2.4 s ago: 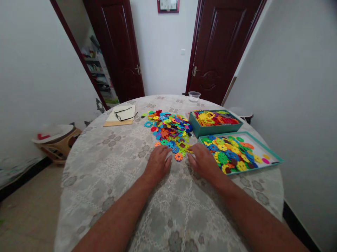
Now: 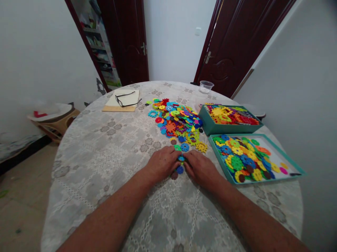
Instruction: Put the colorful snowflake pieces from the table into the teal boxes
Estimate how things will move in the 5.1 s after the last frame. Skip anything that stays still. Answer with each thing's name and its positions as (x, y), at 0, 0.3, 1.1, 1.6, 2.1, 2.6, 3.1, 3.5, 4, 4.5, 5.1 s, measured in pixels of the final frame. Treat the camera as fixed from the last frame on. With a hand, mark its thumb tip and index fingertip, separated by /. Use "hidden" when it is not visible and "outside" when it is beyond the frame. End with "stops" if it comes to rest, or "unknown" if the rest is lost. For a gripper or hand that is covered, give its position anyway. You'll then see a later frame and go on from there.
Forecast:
orange snowflake piece: (187, 157) (187, 157) (187, 157) (187, 157) (168, 160) (169, 159) (165, 169) (168, 172) (168, 170) (171, 179) (174, 179)
lime green snowflake piece: (192, 152) (192, 152) (192, 152) (192, 152) (182, 163) (184, 165) (190, 166) (193, 166) (184, 176) (185, 177) (189, 179)
green snowflake piece: hidden hidden hidden (171, 170) (171, 170) (171, 170) (171, 170) (173, 170) (173, 170) (176, 180) (178, 179)
left hand: (179, 163)/(181, 157) (178, 164)/(180, 158) (180, 157)/(178, 157) (162, 161)/(165, 153) (165, 163)/(166, 155) (166, 163)/(167, 156) (163, 173)/(167, 166) (174, 181)/(169, 168) (169, 174)/(169, 167) (171, 189)/(174, 178) (172, 183)/(175, 178)
right hand: (185, 163)/(182, 159) (188, 162)/(183, 156) (186, 157)/(184, 156) (243, 141)/(243, 143) (185, 166)/(184, 161) (186, 169)/(185, 164) (190, 169)/(188, 164) (192, 170)/(195, 165) (177, 182)/(177, 174) (185, 183)/(184, 177) (188, 185)/(182, 177)

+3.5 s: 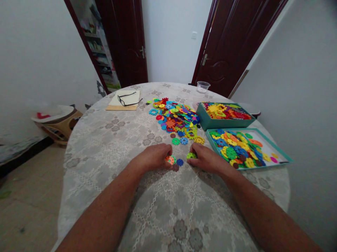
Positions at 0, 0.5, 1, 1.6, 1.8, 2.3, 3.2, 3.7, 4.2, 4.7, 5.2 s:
orange snowflake piece: (168, 160) (169, 159) (171, 166) (174, 166) (176, 157) hidden hidden hidden hidden hidden hidden
lime green snowflake piece: (191, 156) (183, 164) (184, 165) (187, 166) (188, 157) (193, 159) hidden hidden hidden hidden hidden
green snowflake piece: (173, 160) (173, 161) (176, 168) (178, 167) (178, 156) (185, 156) hidden hidden hidden hidden hidden
yellow gear piece: (199, 141) (199, 141) (199, 141) (199, 141) (199, 141) (199, 141) (199, 141) (193, 145) (186, 151) (189, 154) (189, 154)
lime green gear piece: hidden hidden hidden hidden hidden hidden hidden hidden hidden (183, 144) (201, 147)
left hand: (174, 169)/(170, 158) (169, 163)/(169, 157) (171, 175)/(174, 166) (173, 171)/(175, 166) (176, 160)/(176, 157) (181, 157)/(184, 157) (168, 143)/(172, 140) (167, 144)/(172, 137) (172, 151)/(172, 148) (181, 150)/(180, 140) (171, 142)/(173, 139)
right hand: (190, 160)/(193, 156) (177, 169)/(177, 163) (185, 170)/(183, 165) (187, 171)/(181, 165) (185, 164)/(181, 161) (185, 146)/(180, 151) (209, 140)/(203, 133) (184, 134)/(191, 129) (182, 154)/(179, 147) (188, 146)/(185, 147) (200, 141)/(193, 140)

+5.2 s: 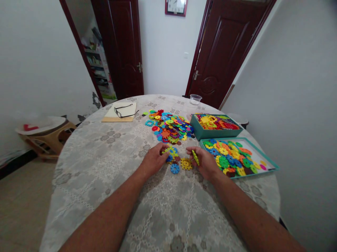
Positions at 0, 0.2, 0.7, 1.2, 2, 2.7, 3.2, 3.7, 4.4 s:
yellow gear piece: (186, 165) (186, 165) (185, 165) (189, 165) (187, 162) (179, 159) (181, 157) (228, 117) hidden
lime green gear piece: (195, 157) (193, 159) (189, 165) (194, 168) (193, 164) (180, 166) (180, 162) (227, 120) hidden
left hand: (168, 153)/(169, 150) (166, 152)/(168, 149) (159, 153)/(162, 144) (166, 163)/(169, 156) (172, 152)/(164, 157) (185, 164)/(180, 164) (181, 159)/(178, 160) (159, 146)/(158, 145) (158, 151)/(157, 145)
right hand: (194, 152)/(188, 150) (194, 160)/(187, 152) (189, 165)/(185, 157) (195, 165)/(190, 164) (192, 163)/(191, 162) (183, 163)/(176, 155) (183, 164)/(181, 163) (228, 121)/(227, 122) (187, 128)/(189, 126)

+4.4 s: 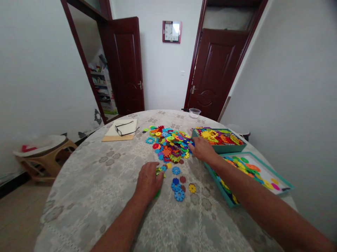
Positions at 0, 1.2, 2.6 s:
left hand: (161, 172)/(160, 165) (158, 176)/(159, 173) (159, 180)/(162, 174)
right hand: (190, 145)/(192, 142) (180, 172)/(178, 168) (179, 166)/(179, 161)

